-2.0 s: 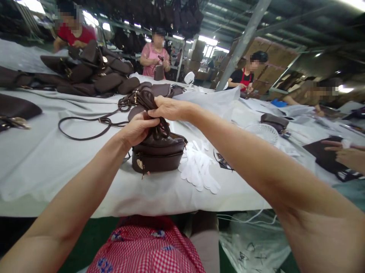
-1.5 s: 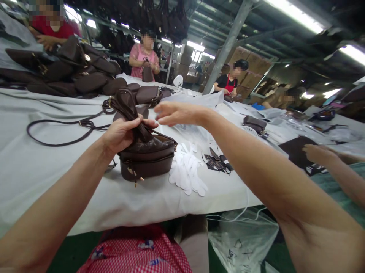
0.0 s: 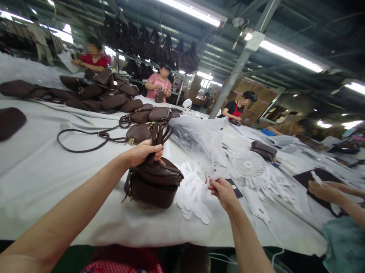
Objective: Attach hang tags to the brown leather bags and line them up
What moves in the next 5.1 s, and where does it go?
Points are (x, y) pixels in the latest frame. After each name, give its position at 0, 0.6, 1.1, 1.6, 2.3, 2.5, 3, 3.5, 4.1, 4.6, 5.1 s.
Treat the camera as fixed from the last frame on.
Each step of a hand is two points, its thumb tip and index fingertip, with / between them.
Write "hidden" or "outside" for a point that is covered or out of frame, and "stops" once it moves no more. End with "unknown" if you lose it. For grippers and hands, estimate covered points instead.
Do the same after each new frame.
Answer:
brown leather bag: (154, 183) (148, 187) (145, 189) (147, 190) (145, 190) (145, 191) (139, 177) (134, 181) (136, 180) (137, 181) (142, 179)
white paper tie strip: (212, 180) (197, 172) (180, 151) (161, 159) (173, 151) (174, 160) (177, 162) (166, 162) (162, 163) (152, 142) (153, 153)
left hand: (165, 148)/(162, 151) (165, 150)/(157, 153) (159, 143)/(162, 151) (161, 145)/(159, 149) (160, 146)/(159, 152) (164, 153)/(161, 154) (153, 137)/(155, 140) (149, 137)/(144, 140) unknown
right hand: (208, 179)/(209, 183) (196, 175)/(195, 177) (195, 156)/(192, 156) (169, 168)/(160, 162) (179, 151)/(178, 151) (171, 149)/(173, 150) (166, 150)/(171, 152) (161, 150)/(164, 152) (150, 142)/(152, 141) (155, 133)/(160, 141) (156, 150)/(159, 149)

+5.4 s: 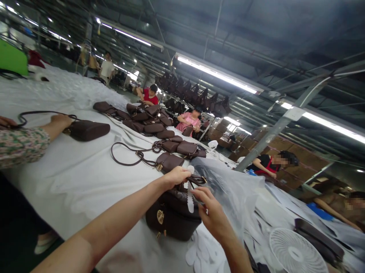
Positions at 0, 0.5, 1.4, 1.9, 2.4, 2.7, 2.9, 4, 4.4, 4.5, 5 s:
brown leather bag: (173, 214) (174, 214) (174, 214) (175, 214) (181, 213) (176, 214) (179, 213) (178, 213) (178, 207) (178, 207) (184, 208)
white paper tie strip: (190, 193) (195, 183) (196, 185) (198, 186) (202, 176) (202, 179) (204, 171) (200, 167) (200, 179) (200, 180) (197, 163)
left hand: (194, 175)/(188, 180) (194, 180)/(191, 185) (194, 184)/(192, 191) (194, 185)/(192, 191) (201, 190)/(197, 185) (201, 201)/(197, 197) (211, 186)/(201, 194) (199, 175)/(197, 171) (191, 219)/(198, 205) (190, 213)/(196, 206) (170, 185)/(173, 186)
right hand: (200, 206)/(189, 194) (195, 184)/(192, 183) (195, 180)/(199, 182) (198, 180)/(197, 182) (206, 167)/(203, 166) (208, 168)/(204, 169) (209, 164)/(206, 165) (202, 186)/(199, 179) (198, 191)/(199, 194) (199, 190)/(199, 194) (196, 173)/(198, 176)

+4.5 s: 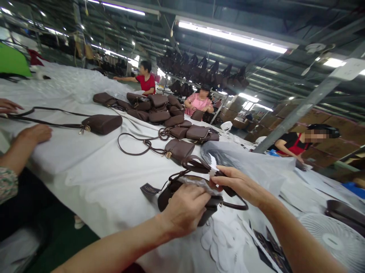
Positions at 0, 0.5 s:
white paper tie strip: (213, 168) (208, 148)
left hand: (203, 205)/(209, 197) (178, 174)/(182, 175)
right hand: (212, 180)/(213, 184) (208, 161)/(211, 163)

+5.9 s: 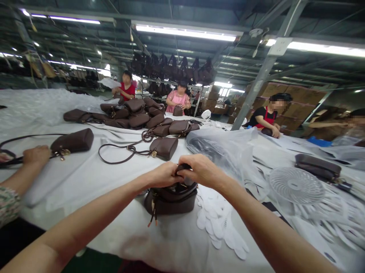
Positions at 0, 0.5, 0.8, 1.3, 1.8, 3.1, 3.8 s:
brown leather bag: (172, 197) (172, 191) (176, 194) (177, 196) (180, 205) (184, 211) (189, 211)
left hand: (182, 180)/(182, 181) (160, 172)/(170, 168) (170, 175)/(179, 164) (191, 199)/(191, 198) (192, 201)/(199, 202) (186, 186)/(182, 191) (179, 178)/(176, 179)
right hand: (182, 171)/(181, 170) (196, 172)/(197, 175) (192, 173)/(192, 174) (200, 185)/(194, 175) (195, 203)/(195, 200) (191, 210)/(195, 207) (195, 216)/(206, 189)

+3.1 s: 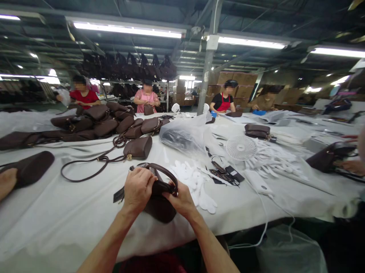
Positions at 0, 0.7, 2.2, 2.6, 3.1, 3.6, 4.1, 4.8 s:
brown leather bag: (157, 197) (160, 195) (165, 202) (168, 204) stops
left hand: (155, 176)/(152, 182) (147, 171)/(145, 174) (149, 190)/(149, 179) (144, 185)/(149, 183) (148, 190)/(154, 184) (148, 193)/(156, 185) (147, 197)/(157, 185) (149, 199)/(162, 185)
right hand: (165, 195)/(168, 191) (165, 197)/(171, 173) (153, 181)/(148, 178) (158, 187)/(160, 183) (153, 190)/(147, 186) (151, 202)/(151, 202) (151, 210)/(152, 200) (156, 197)/(154, 199)

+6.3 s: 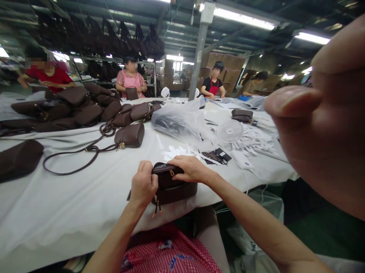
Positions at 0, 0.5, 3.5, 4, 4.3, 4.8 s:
brown leather bag: (174, 184) (175, 187) (259, 114) stops
brown leather bag: (129, 136) (129, 136) (129, 136) (136, 135) (137, 136) (138, 165)
left hand: (151, 174)/(155, 173) (170, 176)/(172, 172) (125, 148)/(123, 151) (128, 137)/(125, 139) (131, 128)/(130, 130) (127, 164)/(129, 161)
right hand: (175, 179)/(168, 166) (171, 171)/(171, 168) (203, 158)/(202, 158) unknown

